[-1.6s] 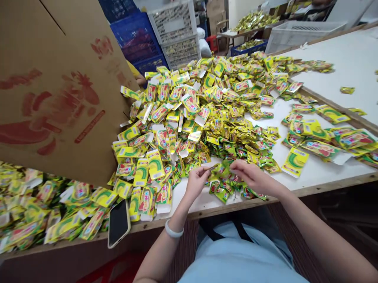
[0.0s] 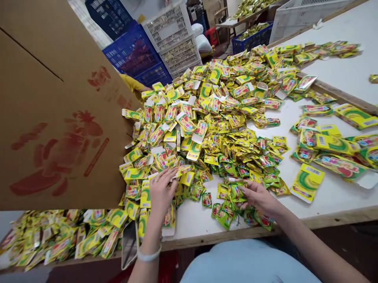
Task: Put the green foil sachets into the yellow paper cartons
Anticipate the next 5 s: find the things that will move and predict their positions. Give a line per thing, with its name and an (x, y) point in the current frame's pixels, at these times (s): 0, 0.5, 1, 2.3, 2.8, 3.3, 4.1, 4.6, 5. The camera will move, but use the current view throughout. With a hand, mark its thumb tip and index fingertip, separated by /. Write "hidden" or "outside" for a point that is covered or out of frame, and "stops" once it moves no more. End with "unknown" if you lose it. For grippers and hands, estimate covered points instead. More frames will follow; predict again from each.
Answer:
yellow paper carton: (179, 171) (203, 190) (214, 202) (223, 219) (229, 219) hidden hidden hidden hidden
bunch of green foil sachets: (239, 191) (222, 195) (215, 191) hidden hidden hidden hidden hidden hidden
bunch of green foil sachets: hidden hidden hidden hidden hidden hidden (214, 207) (217, 205) (225, 201)
left hand: (177, 179)/(181, 171) (192, 194)/(210, 178) (227, 214)/(224, 207) (232, 238)/(234, 224) (244, 242)/(247, 212) (211, 201)/(206, 195) (211, 206)/(216, 199) (215, 210)/(216, 201) (184, 171)/(180, 170)
right hand: (240, 191)/(235, 187) (224, 196)/(222, 198) (223, 194)/(219, 190) (230, 221)/(226, 227) (233, 229)/(228, 230) unknown

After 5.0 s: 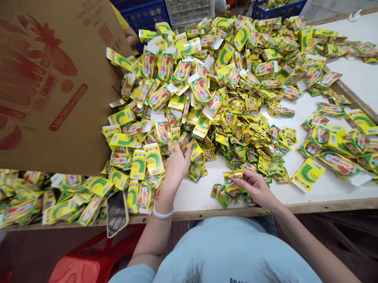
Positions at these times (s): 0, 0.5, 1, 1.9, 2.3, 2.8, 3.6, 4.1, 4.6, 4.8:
yellow paper carton: (194, 150) (197, 164) (199, 169) (198, 173) (199, 172) (202, 173) (207, 167) (217, 189) (221, 193) (224, 196)
bunch of green foil sachets: (233, 180) (221, 179) (224, 169) (222, 175) (219, 187) (229, 171) (243, 165) (226, 165) (228, 182) (228, 190)
left hand: (189, 144)/(182, 143) (201, 167)/(196, 159) (193, 165)/(202, 152) (190, 172)/(208, 153) (195, 168)/(211, 153) (195, 176)/(214, 158) (214, 178)/(216, 164) (233, 195)/(229, 198) (236, 205)/(228, 203) (236, 213)/(228, 206)
right hand: (234, 180)/(234, 182) (221, 178)/(217, 175) (216, 184)/(215, 170) (218, 186)/(218, 181) (225, 194)/(220, 191) (224, 186)/(218, 178) (240, 167)/(241, 152) (227, 169)/(222, 168) (235, 185)/(231, 186) (233, 192)/(235, 198)

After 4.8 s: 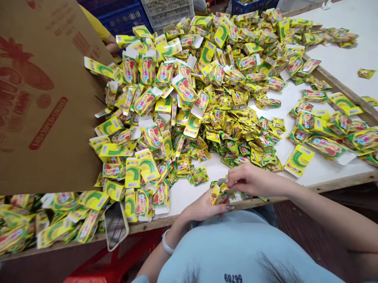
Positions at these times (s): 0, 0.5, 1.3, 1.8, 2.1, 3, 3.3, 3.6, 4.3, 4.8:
yellow paper carton: (219, 194) (237, 185) (310, 131) (310, 131) (310, 131) (310, 131) (310, 131) (310, 131) hidden hidden
yellow paper carton: (192, 127) (192, 127) (192, 127) (192, 127) (192, 127) (207, 171) (216, 185) (220, 186) (295, 129) (295, 129)
bunch of green foil sachets: hidden hidden (204, 170) (213, 178) (228, 173) (240, 157) (222, 174) (224, 180) hidden hidden
left hand: (233, 209)/(225, 203) (234, 206)/(231, 178) (201, 163)/(200, 161) (216, 184)/(218, 166) (208, 162)/(205, 141) (216, 172)/(217, 169) (233, 192)/(227, 188) (236, 195)/(230, 188) (193, 152)/(186, 149) (190, 158)/(189, 164)
right hand: (228, 189)/(231, 195) (244, 194)/(237, 197) (210, 169)/(215, 173) (217, 180)/(215, 169) (224, 174)/(227, 176) (236, 161)/(237, 158) (222, 171)/(218, 173) (228, 180)/(222, 184) unknown

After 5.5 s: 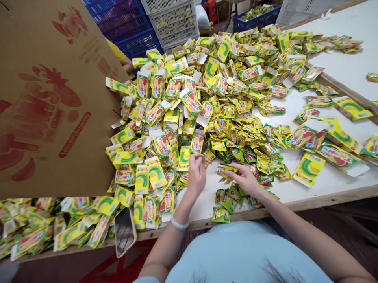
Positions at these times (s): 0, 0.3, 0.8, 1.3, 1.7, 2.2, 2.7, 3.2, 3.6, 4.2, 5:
yellow paper carton: (197, 142) (198, 141) (214, 176) (217, 181) (224, 185) (230, 187) (312, 137) stops
bunch of green foil sachets: (227, 172) (237, 170) (236, 156) (237, 166) (230, 179) hidden hidden hidden hidden hidden hidden
bunch of green foil sachets: hidden hidden hidden hidden hidden hidden hidden (220, 168) (219, 172) (224, 176) (225, 184)
left hand: (205, 158)/(208, 161) (202, 142)/(192, 137) (224, 181)/(220, 176) (232, 189)/(223, 186) (236, 195)/(234, 188) (244, 207)/(240, 183) (208, 159)/(205, 149) (209, 164)/(211, 160) (221, 173)/(222, 169) (218, 174)/(224, 170) (227, 188)/(218, 162)
right hand: (223, 174)/(221, 172) (235, 171)/(234, 167) (235, 164)/(231, 159) (235, 171)/(230, 172) (228, 179)/(224, 180) (235, 197)/(235, 207) (267, 159)/(268, 154) (235, 167)/(239, 171) (225, 171)/(226, 164) (233, 170)/(228, 171) (225, 190)/(217, 184)

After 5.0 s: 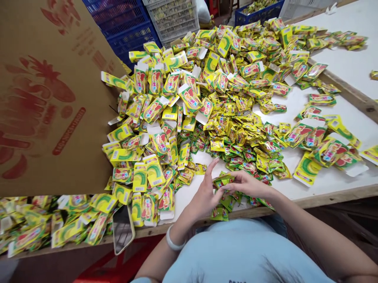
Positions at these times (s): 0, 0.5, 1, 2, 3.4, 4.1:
yellow paper carton: (184, 155) (184, 155) (205, 171) (222, 189) (306, 149) (306, 149)
bunch of green foil sachets: (223, 182) (232, 174) (242, 164) (226, 181) hidden hidden
left hand: (226, 187)/(217, 160) (194, 170)/(196, 155) (215, 173)/(216, 167) (234, 202)/(235, 187) (205, 170)/(203, 161) (220, 178)/(223, 170)
right hand: (223, 188)/(216, 183) (231, 179)/(225, 176) (235, 173)/(233, 173) (230, 184)/(233, 190) unknown

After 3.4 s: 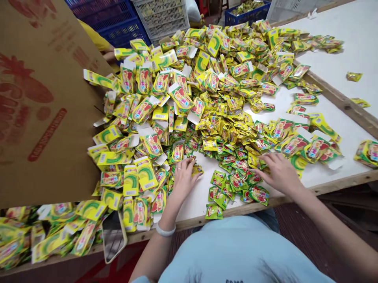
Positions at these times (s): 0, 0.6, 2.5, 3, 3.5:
yellow paper carton: (178, 151) (178, 151) (178, 151) (176, 152) (196, 159)
bunch of green foil sachets: hidden (242, 170) (238, 170) (238, 164) (241, 156)
left hand: (198, 171)/(196, 162) (213, 179)/(216, 170) unknown

